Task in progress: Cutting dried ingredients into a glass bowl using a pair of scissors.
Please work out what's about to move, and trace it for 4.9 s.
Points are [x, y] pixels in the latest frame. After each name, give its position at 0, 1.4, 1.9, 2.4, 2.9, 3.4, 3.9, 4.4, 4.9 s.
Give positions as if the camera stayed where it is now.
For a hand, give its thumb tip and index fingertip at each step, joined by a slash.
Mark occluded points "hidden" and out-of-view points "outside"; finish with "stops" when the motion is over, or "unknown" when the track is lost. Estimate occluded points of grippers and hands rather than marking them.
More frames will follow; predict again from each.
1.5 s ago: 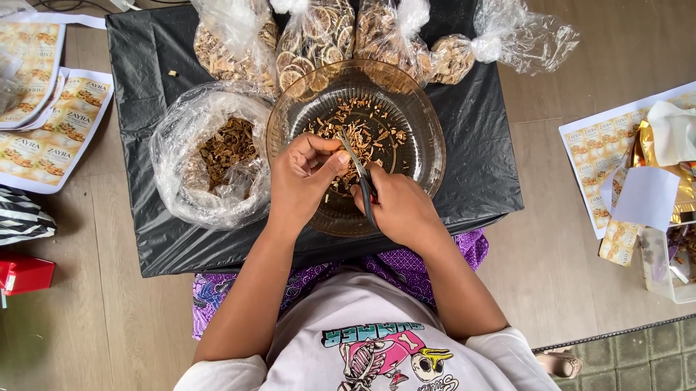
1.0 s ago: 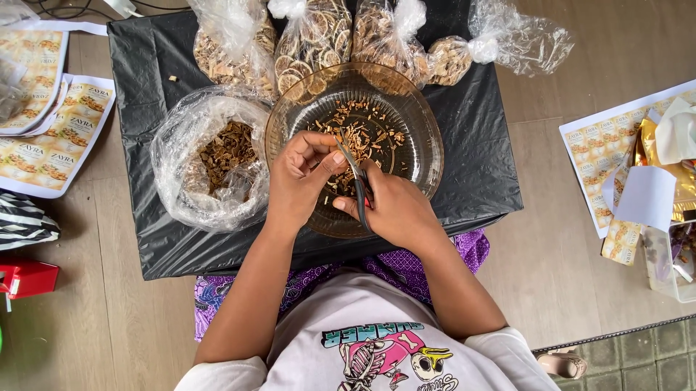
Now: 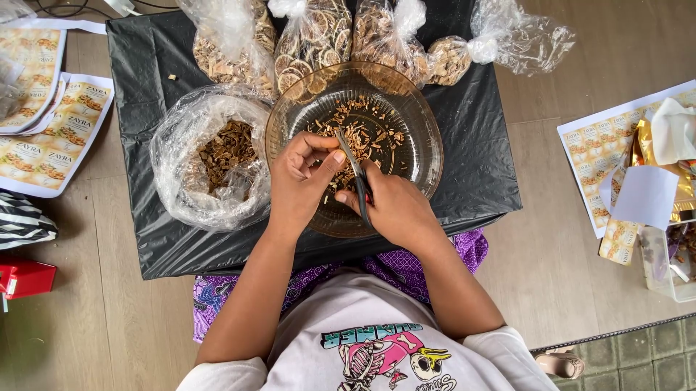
left hand: [342, 153]/[338, 145] [337, 152]/[335, 144] [337, 153]/[335, 147] [337, 152]/[332, 146] [341, 155]/[327, 139] [339, 153]/[323, 145] [337, 150]/[318, 131] [336, 148]/[319, 132] [337, 147]/[323, 134]

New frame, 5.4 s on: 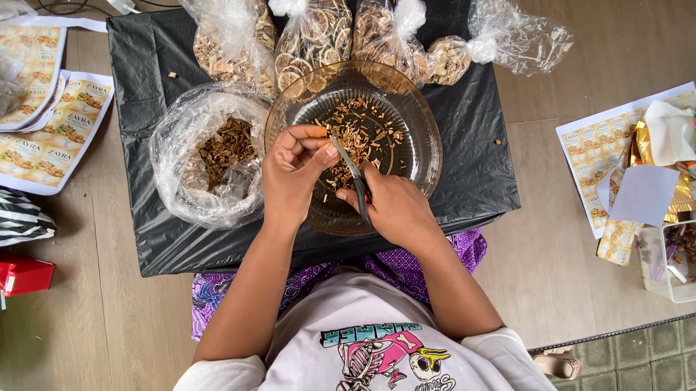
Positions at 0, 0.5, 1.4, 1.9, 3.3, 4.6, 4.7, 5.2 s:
left hand: [334, 145]/[323, 132] [338, 151]/[329, 140] [335, 150]/[322, 147] [331, 146]/[331, 141] [334, 149]/[333, 145] [335, 143]/[344, 138] [332, 145]/[336, 133] [344, 156]/[345, 157]

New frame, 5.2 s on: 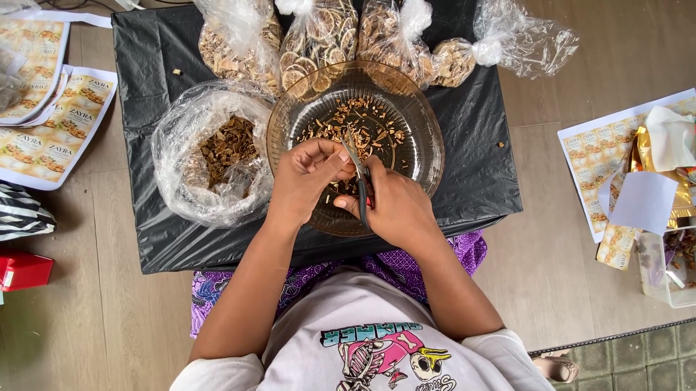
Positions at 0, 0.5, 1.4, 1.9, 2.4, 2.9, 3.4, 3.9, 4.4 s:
black and red scissors: [361, 176] [360, 174] [359, 173] [356, 176] [358, 174] [359, 174] [360, 174] [358, 172] [382, 164]
small brown dried bark piece: [347, 150] [345, 149] [342, 149] [333, 144] [336, 144] [344, 149] [343, 147] [341, 146] hidden
left hand: [347, 154]/[348, 155] [342, 152]/[344, 153] [337, 149]/[343, 150] [329, 146]/[338, 141] [331, 145]/[336, 140] [343, 150]/[345, 149] [337, 147]/[343, 148] [336, 145]/[341, 146] [326, 140]/[331, 124]
right hand: [344, 201]/[369, 172] [348, 193]/[370, 173] [367, 196]/[368, 168] [343, 194]/[366, 183] [354, 192]/[367, 172] [343, 195]/[367, 171] [344, 192]/[368, 175] [350, 187]/[369, 171] [355, 174]/[377, 166]

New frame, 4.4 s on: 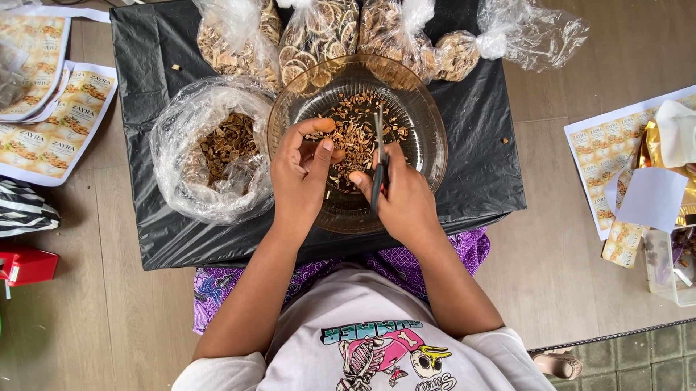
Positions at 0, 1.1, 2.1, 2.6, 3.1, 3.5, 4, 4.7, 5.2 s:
black and red scissors: [382, 163] [412, 155] [396, 157] [387, 156] [371, 168] [365, 175] stops
small brown dried bark piece: hidden hidden hidden hidden [272, 133] [347, 144] [350, 151] [344, 149] [345, 148]
left hand: [325, 139]/[331, 123] [358, 102]/[362, 118] [229, 74]/[243, 63] [228, 144]/[234, 143] [270, 139]/[276, 124] [343, 149]/[342, 141] [346, 154]/[343, 147] [340, 152]/[338, 144] [339, 152]/[339, 146]
right hand: [355, 173]/[377, 165] [380, 165]/[394, 156] [368, 170]/[382, 162] [361, 166]/[376, 163] [344, 186]/[365, 175] [343, 198]/[363, 179] [346, 193]/[364, 167] [345, 199]/[366, 169] [350, 194]/[367, 171]

